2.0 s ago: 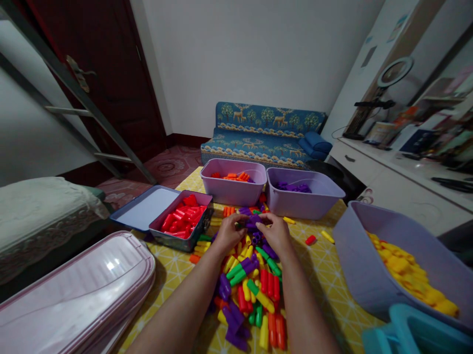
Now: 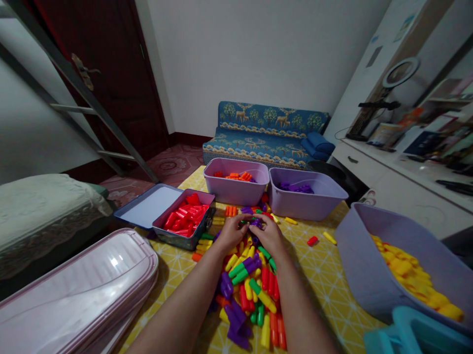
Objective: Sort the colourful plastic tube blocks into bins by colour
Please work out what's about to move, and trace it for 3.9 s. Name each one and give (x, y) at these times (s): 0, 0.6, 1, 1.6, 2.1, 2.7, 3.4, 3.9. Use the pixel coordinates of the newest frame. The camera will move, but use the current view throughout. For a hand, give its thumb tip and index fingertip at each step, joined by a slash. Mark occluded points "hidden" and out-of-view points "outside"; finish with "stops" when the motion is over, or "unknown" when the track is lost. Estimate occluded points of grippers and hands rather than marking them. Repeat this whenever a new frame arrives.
purple tube block: (253, 222) (251, 218) (251, 215) (282, 191) hidden hidden hidden hidden
red tube block: (312, 241) (312, 241) (312, 241) (312, 241) (312, 241) (312, 241) (294, 239) (284, 249)
left hand: (247, 227)/(256, 218) (247, 220)/(250, 215) (248, 218)/(250, 218) (249, 219)/(251, 219) (249, 221)/(251, 221) (244, 220)/(242, 213) (243, 222)/(244, 217) (242, 223)/(245, 220)
right hand: (251, 226)/(252, 216) (249, 223)/(251, 216) (252, 221)/(251, 216) (288, 195)/(290, 192) (277, 210)/(274, 208) (284, 226)/(281, 218) (295, 225)/(294, 223) (277, 231)/(272, 225)

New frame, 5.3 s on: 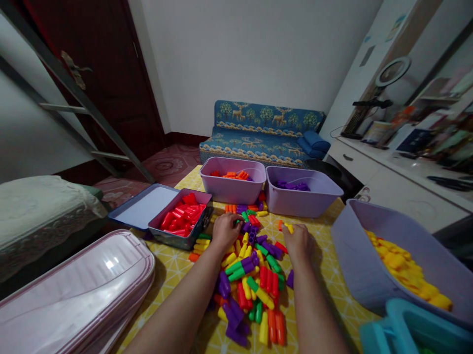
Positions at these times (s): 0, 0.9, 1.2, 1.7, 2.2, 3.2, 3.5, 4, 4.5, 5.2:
yellow tube block: (288, 227) (386, 222) hidden hidden hidden hidden hidden hidden hidden hidden
red tube block: hidden hidden hidden hidden hidden (242, 214) (231, 203) hidden hidden hidden
left hand: (240, 223)/(243, 220) (241, 223)/(243, 220) (241, 223)/(243, 219) (241, 224)/(243, 219) (242, 224)/(244, 219) (242, 215)/(243, 211) (234, 206)/(232, 203) (194, 192)/(206, 186) (235, 227)/(244, 211) (244, 222)/(250, 211)
right hand: (285, 226)/(288, 229) (372, 221)/(372, 219) (395, 237)/(389, 229) (373, 227)/(393, 225) (323, 203)/(312, 201) (263, 219)/(264, 217) (263, 219)/(263, 218) (261, 221)/(261, 219) (257, 225)/(255, 214) (254, 220)/(252, 217)

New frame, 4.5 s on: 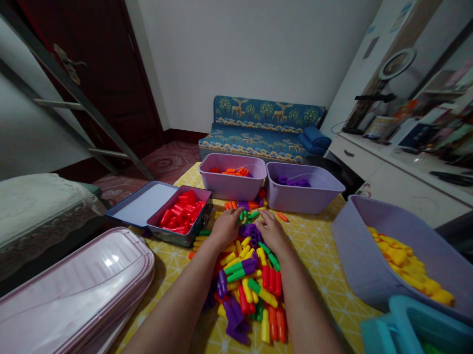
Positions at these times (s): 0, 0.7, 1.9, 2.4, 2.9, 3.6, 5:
left hand: (236, 225)/(244, 209) (245, 219)/(251, 208) (252, 227)/(252, 221) (252, 227)/(252, 220) (248, 221)/(252, 217) (257, 209)/(254, 212) (269, 207)/(267, 201)

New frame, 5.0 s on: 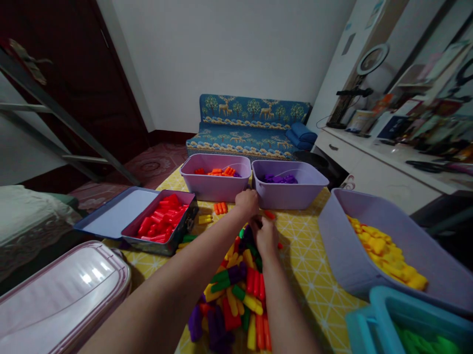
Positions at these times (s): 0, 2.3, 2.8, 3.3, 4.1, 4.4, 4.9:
right hand: (252, 220)/(250, 220) (249, 222)/(248, 224) (246, 223)/(246, 225) (245, 224)/(245, 224) (259, 214)/(255, 219) (258, 217)/(254, 222) (254, 220)/(253, 220)

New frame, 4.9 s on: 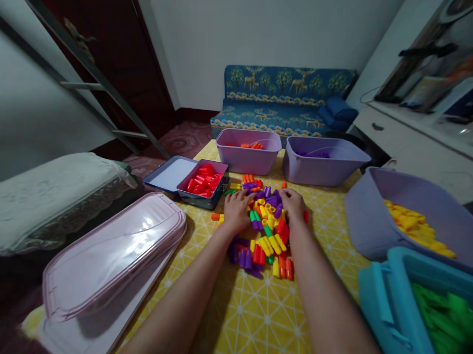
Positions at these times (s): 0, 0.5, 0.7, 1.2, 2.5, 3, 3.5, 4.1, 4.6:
purple tube block: hidden hidden hidden hidden (276, 194) (293, 165) hidden hidden hidden
left hand: (253, 215)/(257, 194) (256, 203)/(256, 193) stops
right hand: (281, 191)/(279, 192) (282, 205)/(281, 200) (273, 215)/(272, 203) (276, 210)/(278, 208) (276, 194)/(275, 192) (299, 165)/(299, 158) (291, 164)/(290, 161) (243, 182)/(241, 180) (266, 191)/(268, 199)

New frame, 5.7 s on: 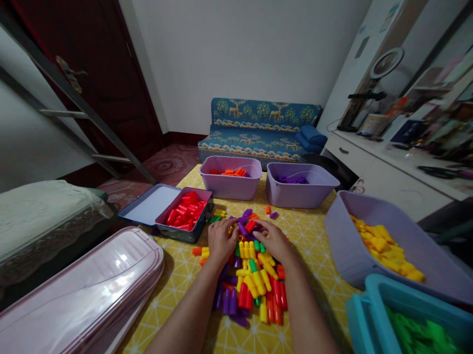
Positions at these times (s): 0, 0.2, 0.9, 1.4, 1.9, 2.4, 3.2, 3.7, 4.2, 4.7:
red tube block: (251, 226) (249, 225) (243, 223) (221, 204) (191, 200) hidden hidden hidden hidden hidden
purple tube block: hidden hidden hidden hidden hidden hidden (244, 221) (246, 228) (245, 220) (288, 177)
left hand: (237, 227)/(239, 222) (238, 229)/(242, 221) (242, 227)/(242, 223) (220, 207)/(220, 208) (186, 207)/(189, 204) (184, 211)/(185, 208) (242, 226)/(244, 218) (240, 225)/(242, 220) stops
right hand: (255, 232)/(252, 221) (251, 232)/(248, 219) (252, 225)/(248, 217) (260, 225)/(258, 223) (260, 226)/(258, 223) (260, 226)/(257, 223) (257, 222)/(255, 218) (246, 227)/(245, 222) (253, 222)/(257, 216) (287, 177)/(295, 174)

